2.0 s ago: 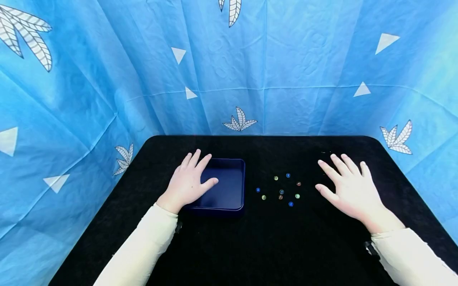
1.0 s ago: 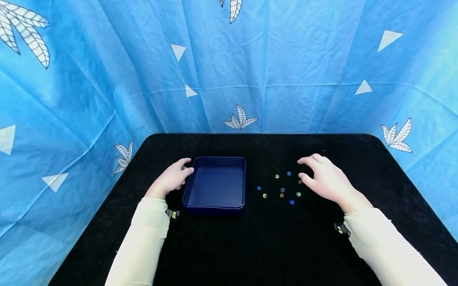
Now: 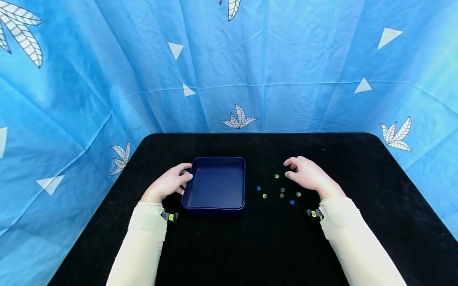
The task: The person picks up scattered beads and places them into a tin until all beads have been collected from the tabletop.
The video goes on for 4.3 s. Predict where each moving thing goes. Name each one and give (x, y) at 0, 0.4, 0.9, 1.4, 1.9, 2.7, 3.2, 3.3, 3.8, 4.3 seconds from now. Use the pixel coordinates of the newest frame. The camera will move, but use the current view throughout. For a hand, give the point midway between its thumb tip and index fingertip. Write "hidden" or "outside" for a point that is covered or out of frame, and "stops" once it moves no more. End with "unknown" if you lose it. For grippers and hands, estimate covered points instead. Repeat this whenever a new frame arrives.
blue glass bead: (289, 174) (289, 174) (290, 175) (290, 175) (285, 169) (262, 177) (242, 179) (239, 180) (236, 182) (219, 192)
right hand: (284, 170) (286, 174) (288, 177) (288, 176) (283, 169) (258, 177) (238, 178) (235, 178) (233, 177) (244, 180)

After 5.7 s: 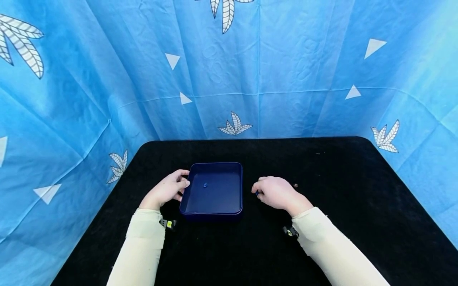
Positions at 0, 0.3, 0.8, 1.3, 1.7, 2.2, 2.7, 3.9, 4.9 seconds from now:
blue glass bead: (257, 193) hidden hidden hidden hidden hidden (225, 170) (224, 182) (224, 182)
right hand: (253, 195) (255, 195) (256, 196) (256, 195) (249, 191) (238, 179) (221, 172) (246, 179) (258, 198)

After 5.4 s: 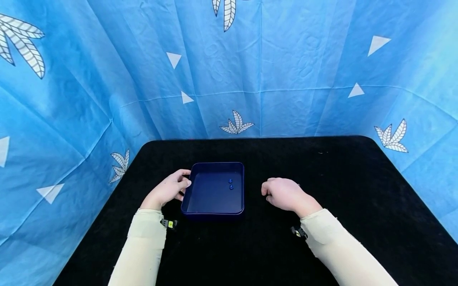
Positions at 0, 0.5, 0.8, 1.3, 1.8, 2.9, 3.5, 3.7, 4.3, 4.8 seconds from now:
yellow-green glass bead: hidden hidden hidden hidden hidden (230, 169) (215, 165) (203, 186) stops
right hand: (265, 197) (265, 198) (266, 199) (260, 194) (259, 192) (231, 171) (217, 166) (219, 166) (236, 166) (256, 168)

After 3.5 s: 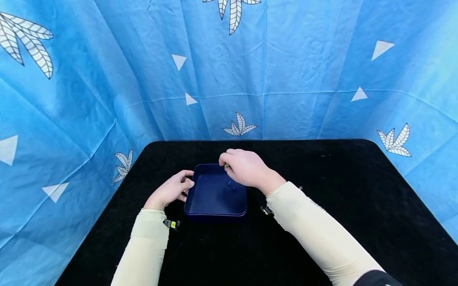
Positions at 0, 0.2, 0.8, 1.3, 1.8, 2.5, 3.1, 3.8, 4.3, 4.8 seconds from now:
yellow-green glass bead: (226, 166) (229, 185) stops
right hand: (221, 167) (223, 167) (239, 167) (260, 170) (268, 178) (274, 183) (277, 184) (277, 185) (273, 183) (271, 179)

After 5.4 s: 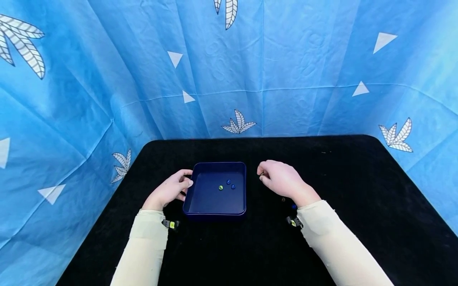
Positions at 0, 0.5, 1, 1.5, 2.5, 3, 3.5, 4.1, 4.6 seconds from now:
yellow-green glass bead: (260, 176) (228, 167) (209, 195) stops
right hand: (258, 176) (228, 170) (214, 173) (224, 170) (256, 173) (276, 180) (282, 188) (298, 187) (300, 189)

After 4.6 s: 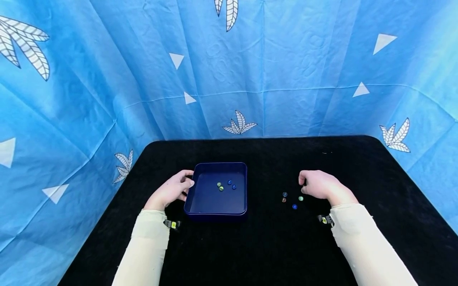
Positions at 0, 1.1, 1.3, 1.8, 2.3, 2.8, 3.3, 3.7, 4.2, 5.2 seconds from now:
right hand: (300, 189) (301, 189) (302, 189) (302, 187) (300, 185) (294, 180) (275, 177) (258, 177) (241, 178) (225, 174)

